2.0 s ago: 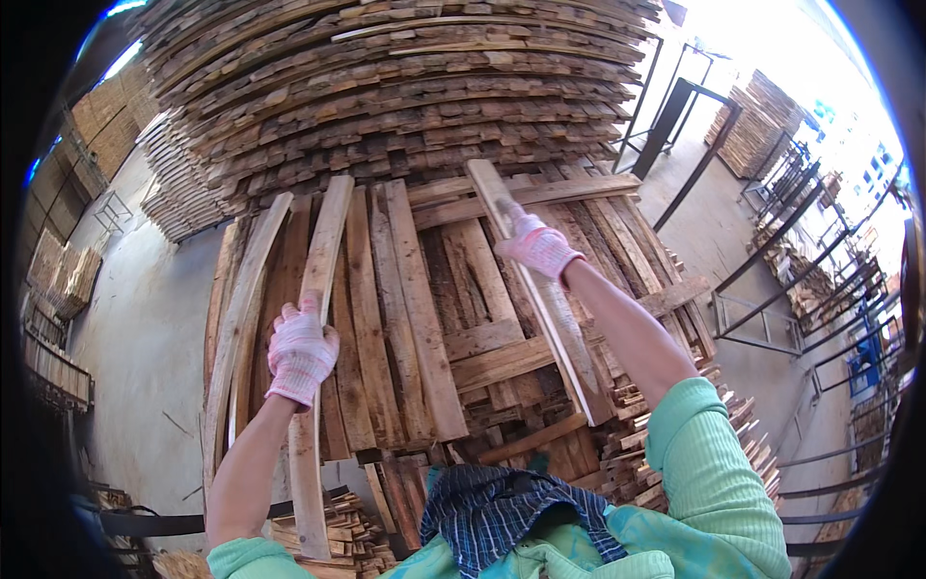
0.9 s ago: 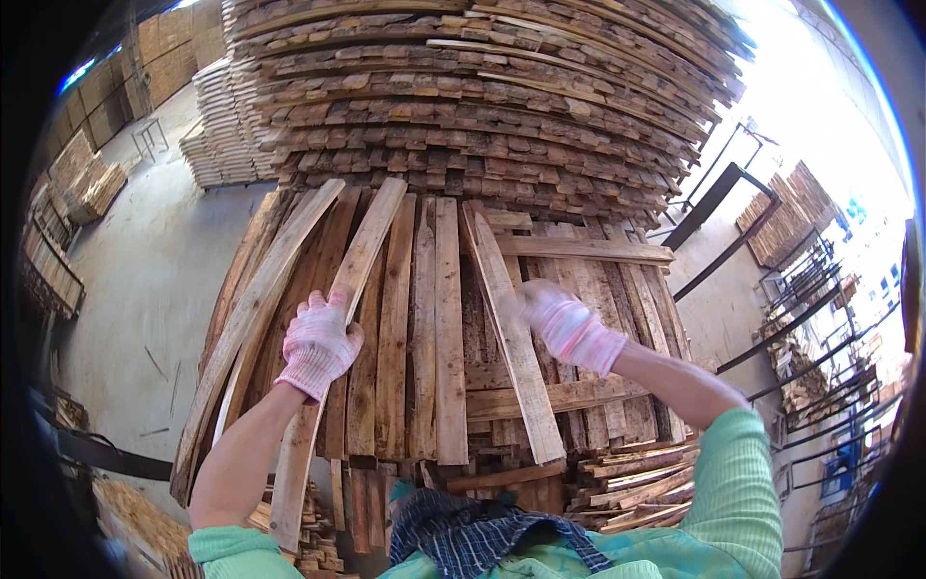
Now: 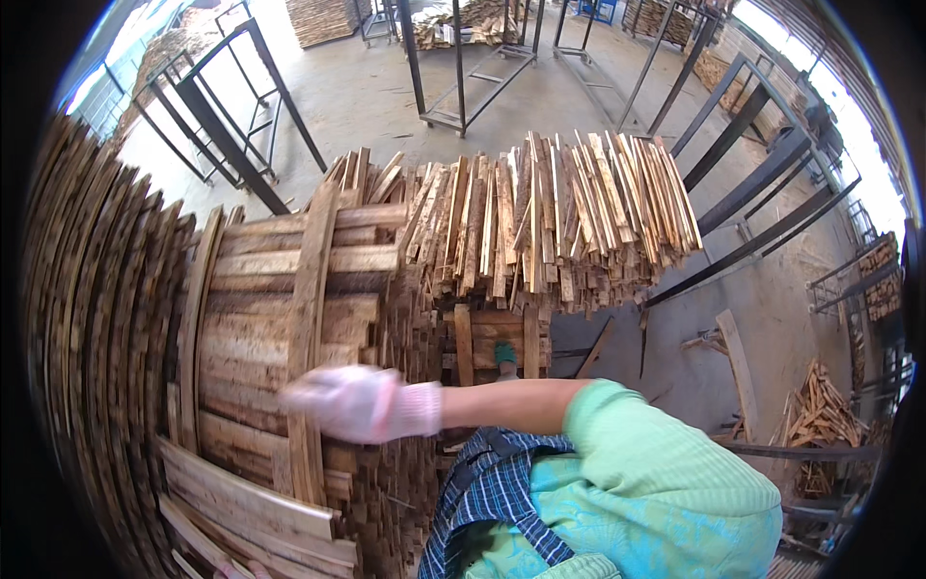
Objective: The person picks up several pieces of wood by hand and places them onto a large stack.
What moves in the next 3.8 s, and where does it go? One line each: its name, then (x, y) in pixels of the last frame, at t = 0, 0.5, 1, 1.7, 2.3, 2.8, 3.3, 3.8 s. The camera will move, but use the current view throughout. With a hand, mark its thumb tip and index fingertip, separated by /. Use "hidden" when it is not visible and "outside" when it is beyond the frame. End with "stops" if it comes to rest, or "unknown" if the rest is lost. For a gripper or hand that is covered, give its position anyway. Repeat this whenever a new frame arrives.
bundle of mixed wooden slats: (503, 232) (503, 232) (528, 229) (514, 217) (523, 239) (577, 241) (568, 268) (384, 174)
left hand: (256, 564)/(225, 559) (515, 282)/(504, 271) (527, 239)/(499, 232) (512, 222)/(489, 232) (538, 259)/(515, 265) (619, 263)/(587, 288) (564, 257)/(545, 274) (413, 187)/(365, 200)
right hand: (314, 421)/(286, 397) (540, 320)/(543, 317) (547, 275)/(549, 297) (516, 225)/(528, 233) (532, 250)/(544, 257) (591, 244)/(594, 255) (543, 239)/(546, 239) (372, 159)/(369, 130)

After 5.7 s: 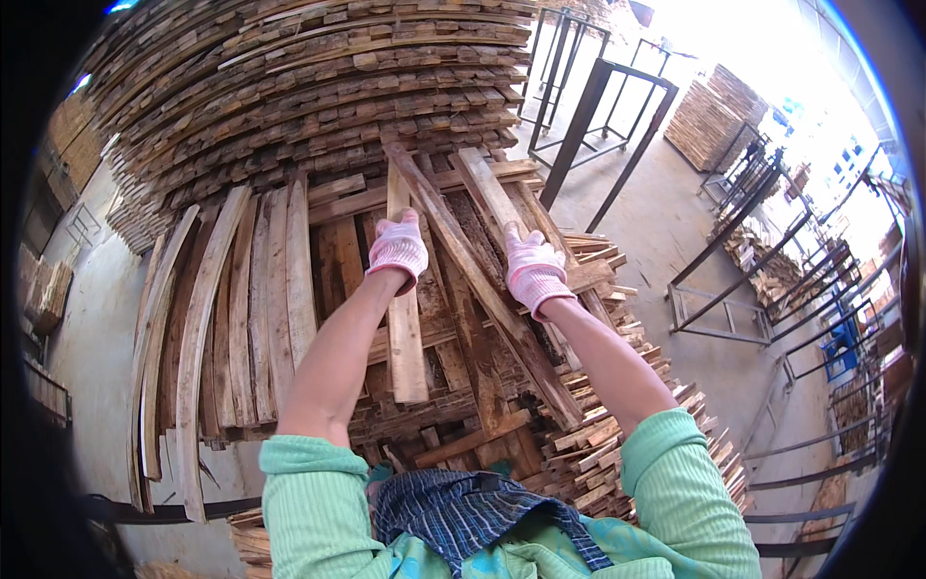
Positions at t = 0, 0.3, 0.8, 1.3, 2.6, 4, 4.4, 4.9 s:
long pale wooden slat: (195, 336) (195, 336) (195, 336) (195, 336) (195, 336) (262, 202) (284, 205) (259, 208)
yellowish wooden plank: (401, 275) (403, 270) (361, 276) (359, 283) (353, 288) stops
light brown wooden plank: (518, 253) (595, 259) (523, 243) (372, 263) (351, 266) stops
dark bark-edged strip: (480, 282) (480, 282) (480, 282) (480, 282) (532, 277) hidden (485, 236) (485, 236)
bunch of long bark-edged slats: (152, 347) (152, 347) (152, 347) (152, 347) (152, 347) (129, 391) (148, 380) (171, 344)
left hand: (442, 244)/(430, 222) (417, 239)/(415, 207) (390, 257)/(376, 226) (382, 291)/(370, 252) (314, 279)/(302, 258) (99, 370)/(121, 368) (120, 362)/(146, 363) (128, 309)/(157, 305)
right hand: (551, 265)/(547, 232) (561, 271)/(569, 237) (479, 259)/(491, 221) (398, 264)/(417, 246) (507, 263)/(514, 219) (260, 215)/(225, 212) (275, 219)/(254, 209) (229, 242)/(218, 220)

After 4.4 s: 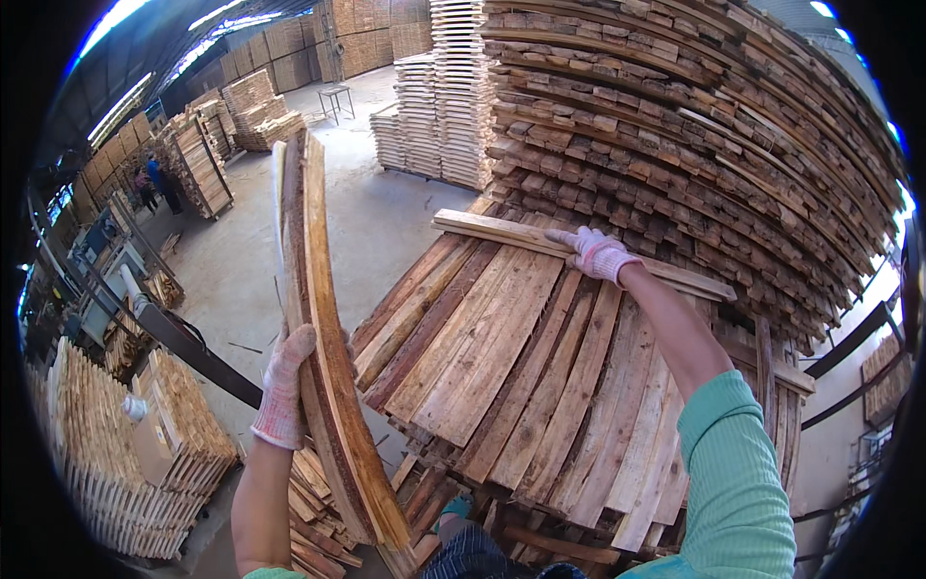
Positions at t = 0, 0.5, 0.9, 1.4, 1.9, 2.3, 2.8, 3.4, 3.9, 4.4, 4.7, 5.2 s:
long pale wooden slat: (586, 253) (589, 257) (610, 263) (610, 263) (610, 263) (610, 263) (610, 263) (610, 263) (610, 263) (610, 263) (609, 253) (623, 257)
bunch of long bark-edged slats: (321, 347) (384, 336) (446, 366) (523, 379) (403, 458) (448, 477) (420, 528) (481, 473) (481, 478) (474, 468) (414, 488) (469, 290)
pair of long grey-brown slats: hidden hidden hidden hidden (543, 369) (542, 411) (561, 369) (555, 368) (521, 408) (521, 408) (615, 437) (615, 437)
left hand: (303, 326)/(335, 333) (360, 269)/(399, 281) (391, 276)/(431, 274) (526, 307)/(484, 307) (387, 426)/(399, 418) (397, 449)/(430, 427) (379, 499)/(404, 500) (459, 445)/(464, 444) (483, 451)/(481, 450) (461, 452)/(466, 449) (415, 469)/(415, 468) (479, 293)/(472, 244)
right hand: (569, 261)/(548, 232) (525, 262)/(516, 223) (450, 306)/(437, 276) (535, 388)/(556, 291) (549, 385)/(552, 326) (488, 492)/(477, 434) (550, 389)/(553, 330) (550, 384)/(544, 335) (536, 429)/(522, 382) (519, 424)/(506, 377) (638, 294)/(638, 255) (652, 284)/(647, 259)

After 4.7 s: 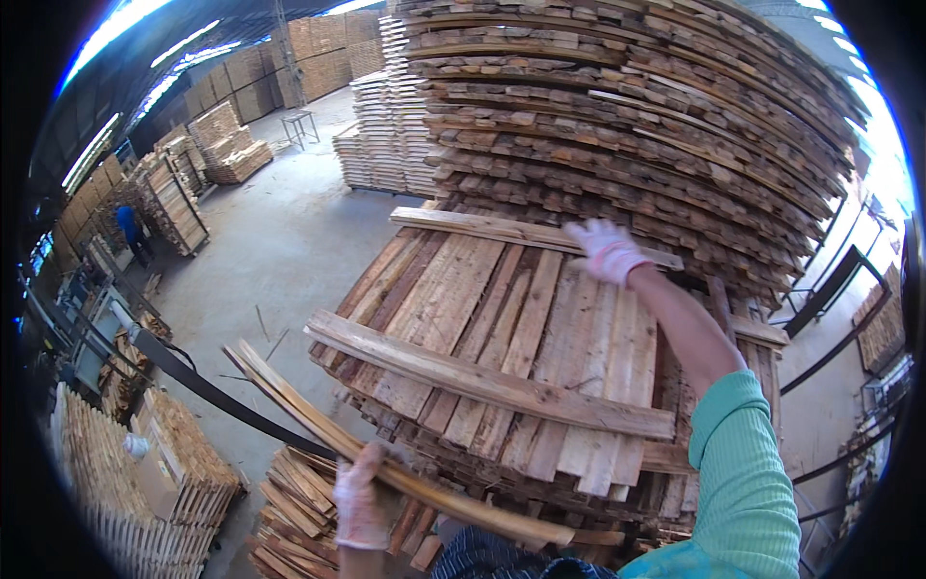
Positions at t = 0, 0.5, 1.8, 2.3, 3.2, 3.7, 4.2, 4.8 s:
long pale wooden slat: (538, 236) (554, 239) (568, 238) stops
dark bark-edged strip: (726, 333) (726, 333) (470, 349) hidden hidden hidden hidden hidden
bunch of long bark-edged slats: (379, 463) (403, 288) (424, 305) hidden hidden hidden hidden hidden
left hand: (374, 442)/(377, 444) (422, 287)/(412, 246) (449, 273)/(461, 254) (716, 430)/(734, 407) outside outside outside outside
right hand: (575, 271)/(572, 234) (591, 259)/(584, 238) (496, 310)/(500, 296) (737, 529)/(771, 517) outside outside outside outside

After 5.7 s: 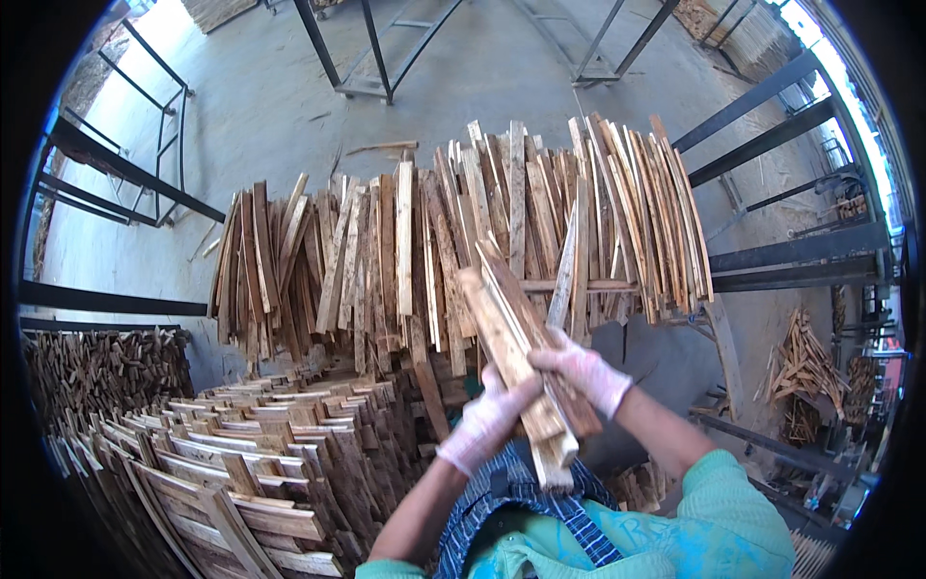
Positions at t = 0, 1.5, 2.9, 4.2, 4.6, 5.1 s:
wide tan plank: hidden hidden (250, 570) (200, 567) (218, 559) (211, 555)
left hand: (537, 373)/(510, 357) outside outside outside (231, 568)/(214, 573) outside
right hand: (533, 348)/(531, 329) outside/(171, 543) (230, 547)/(199, 523) (196, 555)/(171, 538) (237, 563)/(194, 535) (223, 550)/(176, 519)

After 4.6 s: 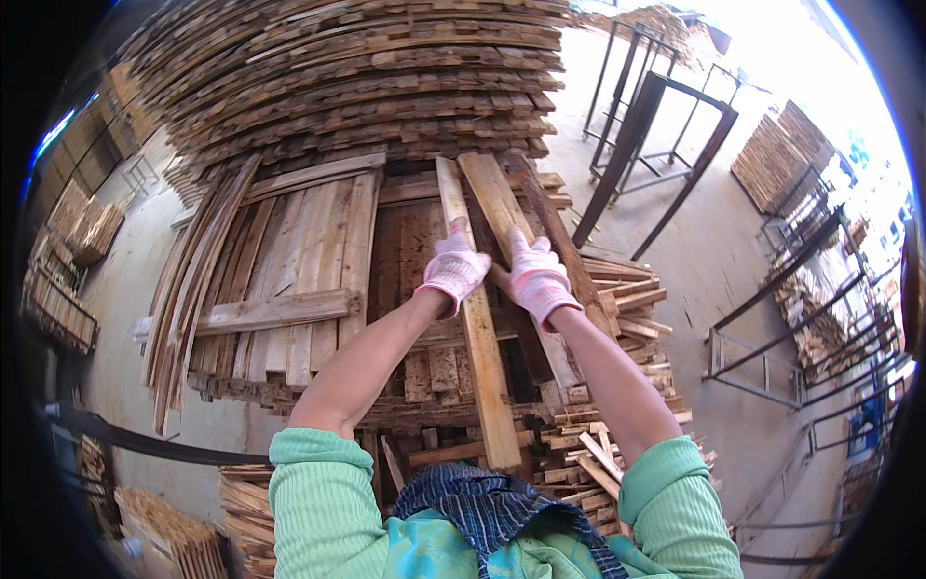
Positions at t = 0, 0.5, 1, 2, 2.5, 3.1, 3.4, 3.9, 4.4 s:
long yellowish slat: (475, 304) (261, 275) (251, 293) (255, 278) (255, 278) hidden hidden hidden hidden
wide tan plank: (521, 261) (523, 252) (393, 270) (387, 276) (387, 276) hidden hidden hidden hidden
dark brown bark slat: (567, 261) (567, 261) (567, 261) (567, 261) (478, 253) hidden hidden hidden hidden
two pale wooden sticks: (602, 466) (602, 466) (602, 466) (602, 466) (602, 466) (602, 466) (602, 466) (609, 490) (582, 499)
left hand: (482, 258)/(454, 220) (295, 240)/(283, 202) (291, 251)/(280, 219) (339, 273)/(347, 249) (333, 276)/(334, 243) (424, 268)/(473, 241) (651, 395)/(686, 400) (600, 502)/(629, 479) (584, 488)/(609, 473)
right hand: (491, 270)/(518, 232) (505, 260)/(531, 218) (385, 273)/(410, 226) (438, 258)/(440, 229) (481, 266)/(485, 218) (326, 300)/(330, 282) (582, 474)/(585, 464) (520, 542)/(520, 538) (606, 518)/(605, 513)

